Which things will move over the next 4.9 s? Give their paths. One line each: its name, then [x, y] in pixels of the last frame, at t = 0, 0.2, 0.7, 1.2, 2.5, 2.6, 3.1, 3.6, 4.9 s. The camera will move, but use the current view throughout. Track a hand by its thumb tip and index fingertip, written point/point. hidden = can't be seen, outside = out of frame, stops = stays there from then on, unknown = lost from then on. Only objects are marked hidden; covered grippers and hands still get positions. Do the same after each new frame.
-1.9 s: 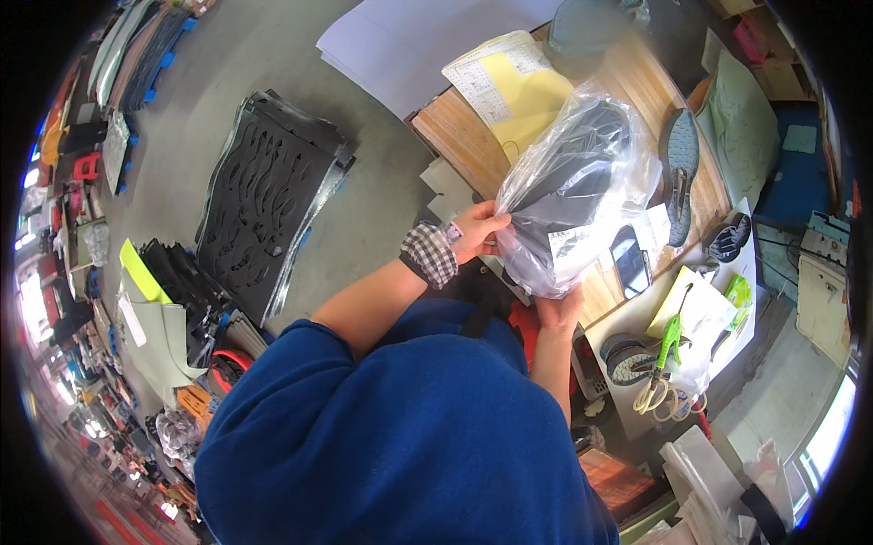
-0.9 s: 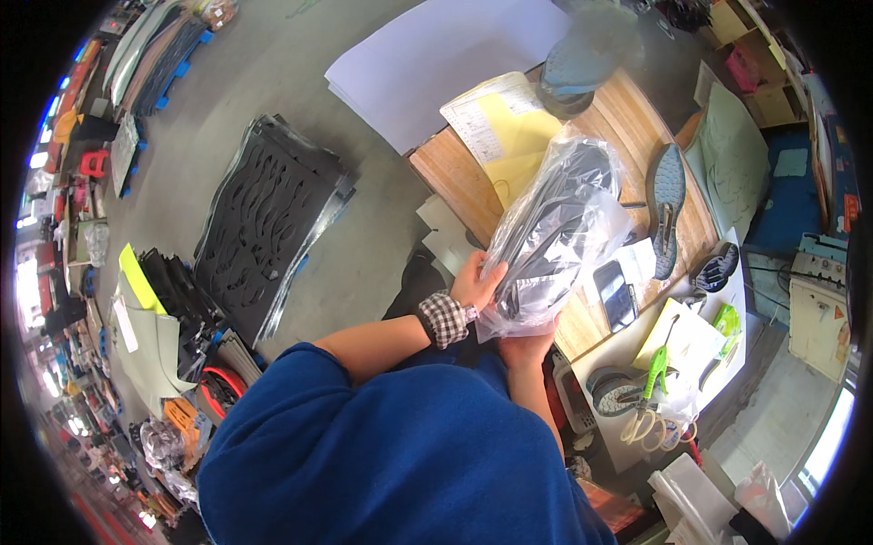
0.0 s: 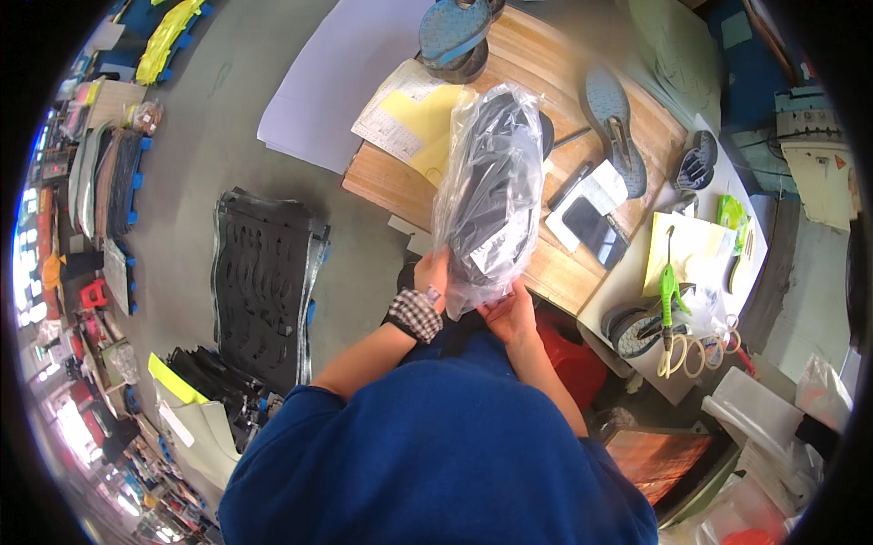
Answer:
clear plastic bag: [488, 198] [488, 197] [485, 196] [487, 201] [482, 189] [483, 186] [498, 176] [499, 167] [469, 160]
stack of black sole cutouts: [491, 191] [491, 188] [487, 190] [488, 197] [487, 189] [487, 186] [494, 186] [491, 185] [466, 168]
left hand: [443, 246]/[448, 251] [447, 246]/[442, 251] [435, 233]/[434, 235] [431, 244]/[433, 243] [431, 223]/[429, 228] [425, 218]/[425, 224] [447, 145]/[443, 148] [460, 130]/[462, 133] [442, 141]/[447, 142]
right hand: [512, 274]/[494, 269] [510, 276]/[499, 277] [500, 284]/[493, 285] [517, 259]/[510, 251] [525, 229]/[511, 238] [534, 225]/[520, 233] [551, 190]/[548, 188] [545, 179]/[542, 184] [518, 191]/[515, 181]

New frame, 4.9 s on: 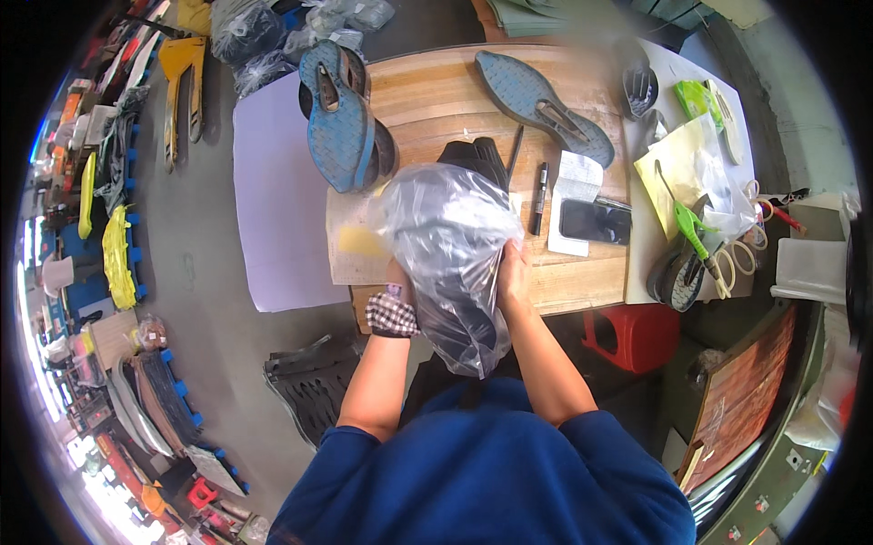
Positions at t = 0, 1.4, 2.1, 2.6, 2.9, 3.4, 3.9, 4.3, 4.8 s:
clear plastic bag: [447, 252] [528, 276] [538, 272] stops
stack of black sole cutouts: [450, 266] [481, 281] [511, 311] stops
black sole cutout with slot: hidden [479, 259] [425, 259] [396, 312] [381, 328] [401, 326] [428, 307] [475, 262] [469, 257]
left hand: [411, 237]/[417, 231] [490, 293]/[455, 253] [420, 270]/[403, 242] [374, 291]/[394, 255] [345, 296]/[386, 258] [377, 285]/[407, 254] [374, 270]/[413, 246] [471, 261]/[444, 229] [462, 254]/[449, 223]
right hand: [506, 239]/[497, 229] [537, 312]/[533, 284] [534, 307]/[538, 272] [520, 311]/[520, 299] [499, 332]/[498, 319] [490, 352]/[487, 333] [430, 390]/[457, 309] [491, 335]/[493, 319] [503, 332]/[502, 321]

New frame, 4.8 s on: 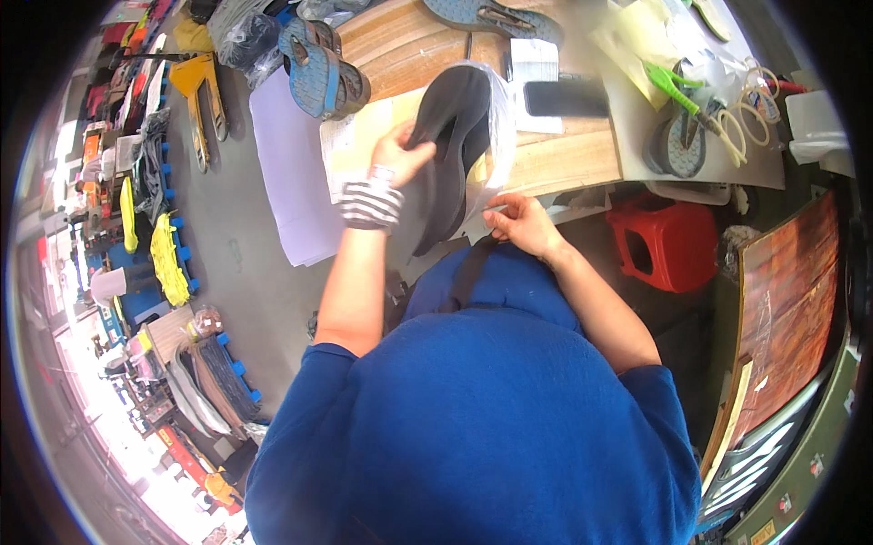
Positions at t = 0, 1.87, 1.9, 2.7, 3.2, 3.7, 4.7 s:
stack of black sole cutouts: [461, 153] [461, 153] [461, 153] [461, 153] [461, 153] [427, 159] [444, 160]
black sole cutout with slot: [439, 150] [364, 178] [364, 179] [372, 153] [352, 194] [354, 206] [354, 209]
left hand: [428, 145]/[417, 125] [340, 139]/[365, 116] [340, 139]/[364, 116] [381, 117]/[381, 96] [332, 157]/[351, 137] [326, 171]/[341, 147] [299, 164]/[359, 150]
right hand: [483, 215]/[485, 209] [447, 181]/[461, 187] [445, 181]/[459, 187] [450, 158]/[442, 159] [445, 191]/[474, 187] [431, 187]/[449, 185] [468, 181]/[469, 172]

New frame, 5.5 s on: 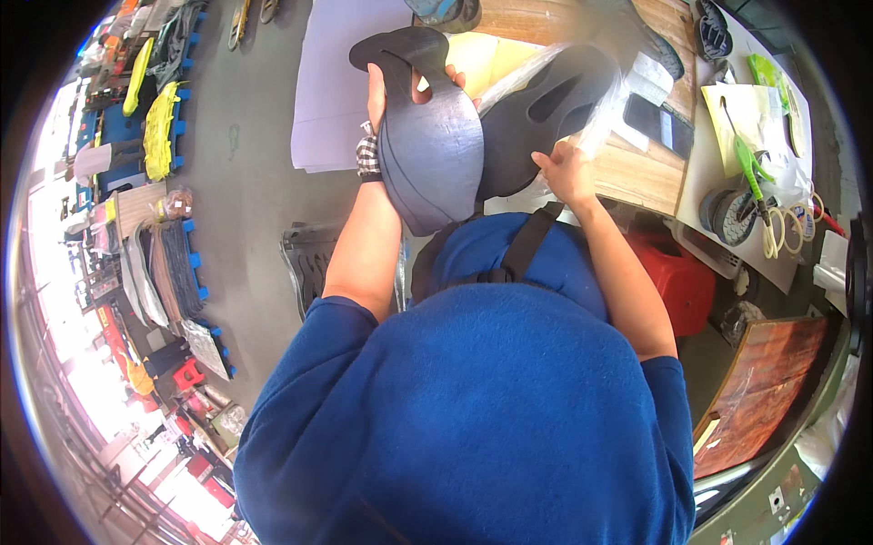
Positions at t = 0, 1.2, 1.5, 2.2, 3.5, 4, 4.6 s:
clear plastic bag: [600, 116] [600, 116] [591, 133] [561, 137] hidden hidden [569, 147]
stack of black sole cutouts: [539, 120] [539, 120] [555, 100] [534, 115] hidden [463, 169] [539, 123]
black sole cutout with slot: [426, 136] [461, 124] [543, 92] hidden hidden hidden hidden
black sole cutout with slot: [539, 120] [605, 189] [721, 252] [691, 168] [373, 482] hidden hidden
left hand: [365, 69]/[437, 57] [476, 57]/[487, 60] [554, 94]/[528, 47] [577, 118]/[554, 72] [398, 420]/[402, 420] [422, 224]/[420, 209] [458, 194]/[468, 191]
right hand: [534, 155]/[552, 168] [641, 192]/[642, 145] [743, 277]/[749, 251] [723, 178]/[726, 156] [346, 234]/[339, 226] [466, 139]/[460, 127] [613, 64]/[612, 70]

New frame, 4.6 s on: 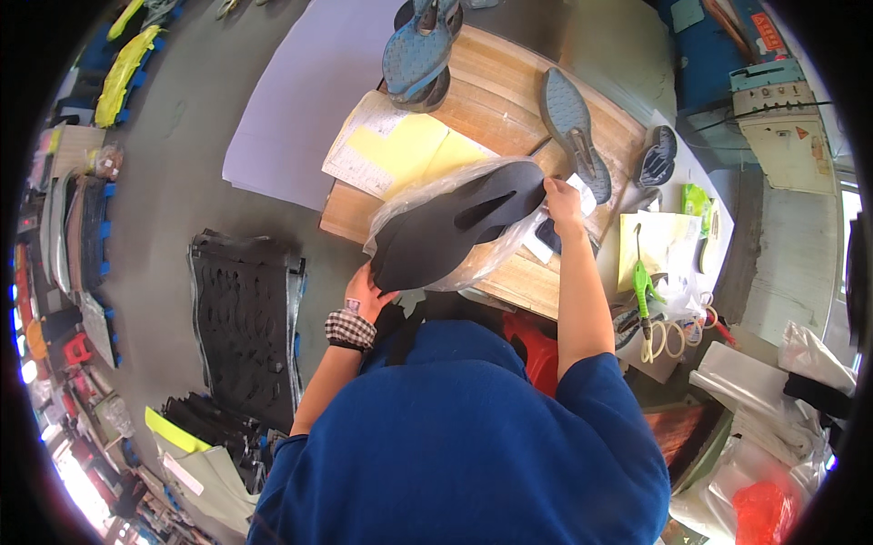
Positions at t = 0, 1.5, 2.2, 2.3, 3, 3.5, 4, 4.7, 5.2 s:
clear plastic bag: [477, 245] [450, 216] [436, 236] [435, 244] [455, 275] [469, 252] [491, 223] [462, 245] [462, 255]
stack of black sole cutouts: [457, 222] [430, 239] [424, 259] [426, 261] [430, 320] [451, 284] hidden hidden hidden
left hand: [366, 263]/[375, 260] [382, 239]/[380, 247] [384, 290]/[381, 284] [380, 302]/[378, 279] [300, 331]/[275, 260] [400, 274]/[446, 213] [464, 244]/[468, 190] [461, 282]/[466, 266] [459, 223]/[467, 207]
right hand: [546, 177]/[544, 180] [468, 207]/[482, 209] [467, 216]/[474, 213] [467, 217]/[473, 213] [670, 176]/[652, 173] [539, 268]/[541, 176] [442, 233]/[429, 196] [459, 241]/[453, 234] [472, 241]/[473, 234]

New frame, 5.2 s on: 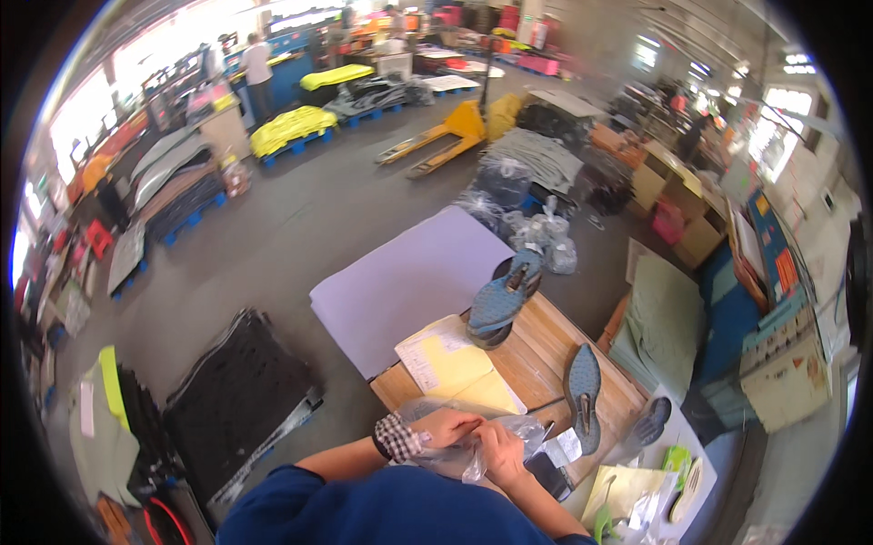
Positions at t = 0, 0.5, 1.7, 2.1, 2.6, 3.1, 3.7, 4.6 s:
clear plastic bag: [471, 439] [468, 440] [471, 445] [463, 438] [475, 433] [447, 421] [437, 416] [475, 418]
stack of black sole cutouts: hidden hidden [466, 448] [444, 444] [435, 434] [426, 425] hidden hidden
left hand: [473, 427]/[483, 421] [468, 420]/[480, 410] [432, 397]/[427, 399] [464, 407]/[461, 399] [495, 429]/[489, 409] [489, 440]/[495, 421] [484, 426]/[488, 423] [481, 417]/[480, 416]
right hand: [477, 442]/[480, 436] [479, 428]/[489, 420] [519, 457]/[531, 439] [484, 426]/[484, 422] [486, 428]/[483, 425] [486, 432]/[489, 419] [468, 432]/[468, 420] [477, 430]/[477, 423]

